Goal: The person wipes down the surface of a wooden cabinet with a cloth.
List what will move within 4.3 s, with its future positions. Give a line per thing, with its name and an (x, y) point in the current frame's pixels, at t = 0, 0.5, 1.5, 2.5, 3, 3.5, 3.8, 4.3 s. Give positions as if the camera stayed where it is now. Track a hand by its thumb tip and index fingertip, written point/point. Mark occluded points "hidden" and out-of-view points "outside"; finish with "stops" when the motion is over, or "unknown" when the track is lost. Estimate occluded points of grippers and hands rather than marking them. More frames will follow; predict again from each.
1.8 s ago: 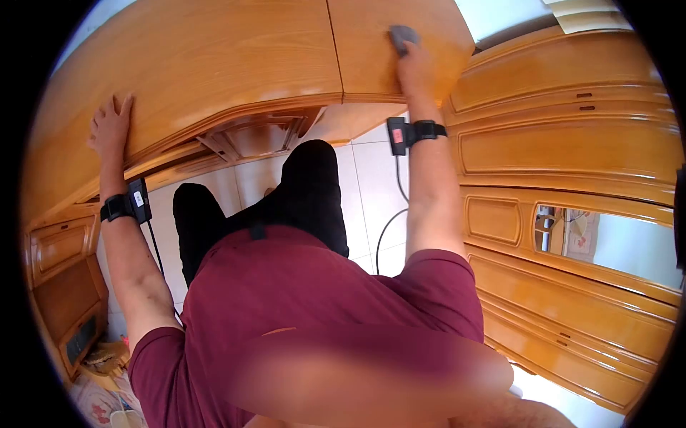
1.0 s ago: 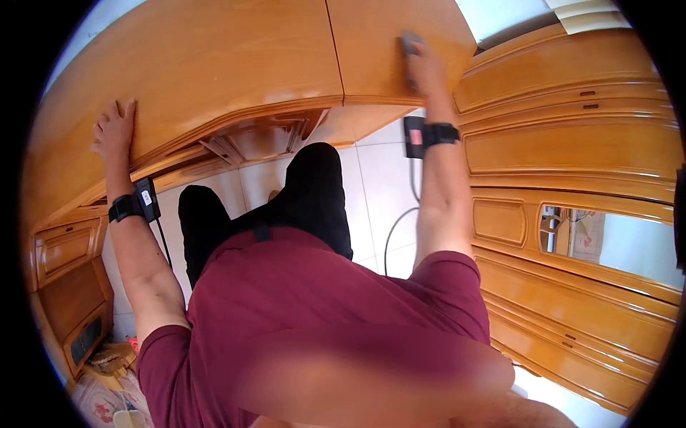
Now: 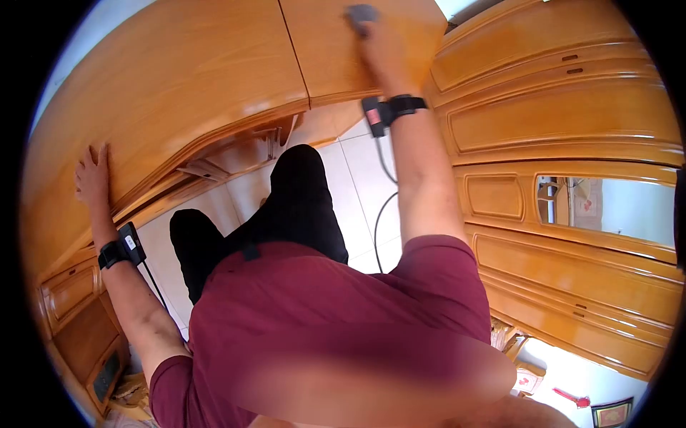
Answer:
gray cloth: (361, 19) (416, 32) (159, 108) (61, 212) (90, 159) (150, 109) (54, 203) (86, 142)
left hand: (104, 148)/(86, 149) (101, 149)/(83, 151) (101, 141)/(90, 142) (68, 231)/(58, 216) (99, 181)/(87, 169) (143, 150)/(145, 134) (60, 212)/(57, 204) (95, 163)/(84, 145)
right hand: (370, 34)/(365, 24) (413, 43)/(411, 37) (267, 55)/(289, 28) (282, 61)/(301, 38) stops

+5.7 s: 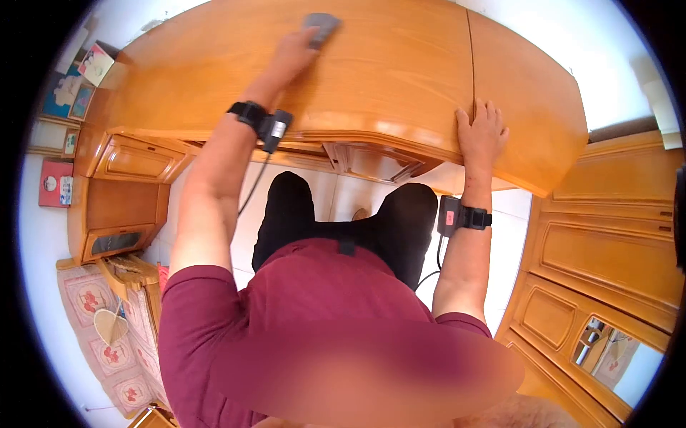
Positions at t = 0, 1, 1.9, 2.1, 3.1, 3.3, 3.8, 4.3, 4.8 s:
gray cloth: (320, 28) (196, 49) (377, 10) (284, 3) (456, 108) (438, 118) (205, 86) (369, 113) (197, 107)
left hand: (311, 49)/(316, 29) (204, 58)/(202, 57) (361, 16)/(367, 9) (280, 14)/(279, 13) (432, 127)/(440, 117) (411, 140)/(432, 125) (197, 112)/(200, 93) (345, 143)/(362, 124) (197, 136)/(197, 115)
right hand: (462, 112)/(481, 101) (459, 112)/(479, 101) (459, 111)/(478, 101) (458, 111)/(478, 101) (473, 110)/(479, 103) (475, 108)/(475, 106) (468, 112)/(471, 107) stops

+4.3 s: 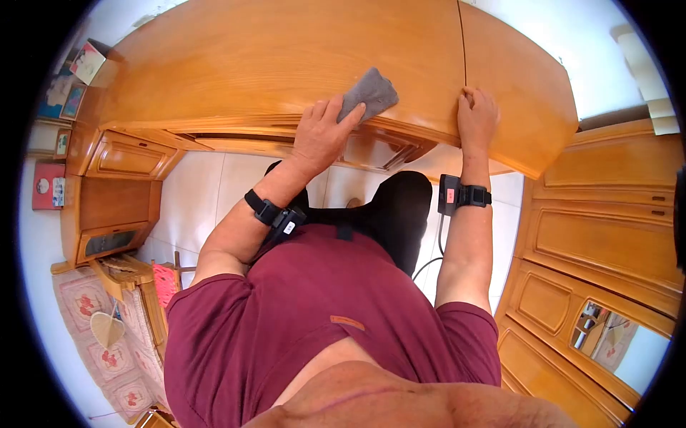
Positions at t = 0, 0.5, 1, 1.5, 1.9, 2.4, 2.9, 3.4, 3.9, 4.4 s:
gray cloth: (368, 95) (193, 95) (315, 98) (222, 94) (175, 95) (243, 68) (294, 61) (288, 72) stops
left hand: (344, 126)/(362, 106) (193, 125)/(193, 102) (292, 129)/(307, 108) (210, 127)/(213, 104) (173, 122)/(171, 101) (232, 99)/(231, 76) (290, 80)/(285, 60) (239, 88)/(233, 76) (248, 73)/(232, 64) (247, 72)/(230, 62)
right hand: (464, 96)/(468, 89) (464, 98)/(467, 92) (464, 98)/(468, 91) (464, 97)/(468, 90) (466, 98)/(469, 90) (465, 97)/(468, 90) (465, 97)/(468, 91) (467, 97)/(470, 92) (467, 97)/(471, 92) (302, 89)/(326, 57)

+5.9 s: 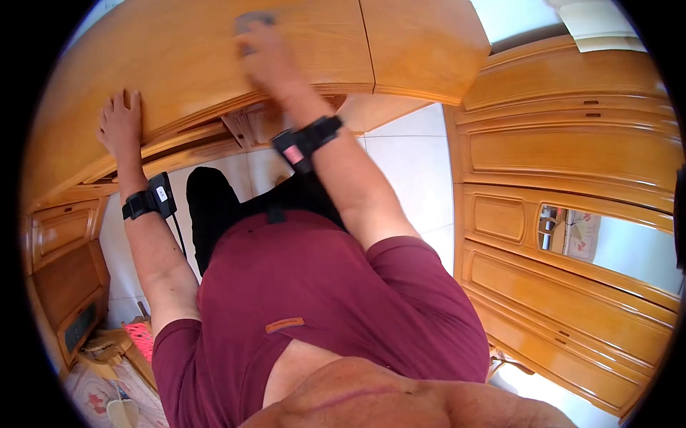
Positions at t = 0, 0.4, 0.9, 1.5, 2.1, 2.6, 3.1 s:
gray cloth: (254, 26) (259, 21) outside (247, 16) (343, 18) (349, 26) (339, 8)
right hand: (247, 55)/(240, 45) (266, 48)/(253, 34) (321, 16)/(315, 9) (256, 39)/(242, 26) (342, 40)/(332, 23) (348, 46)/(340, 33) (331, 27)/(322, 13)

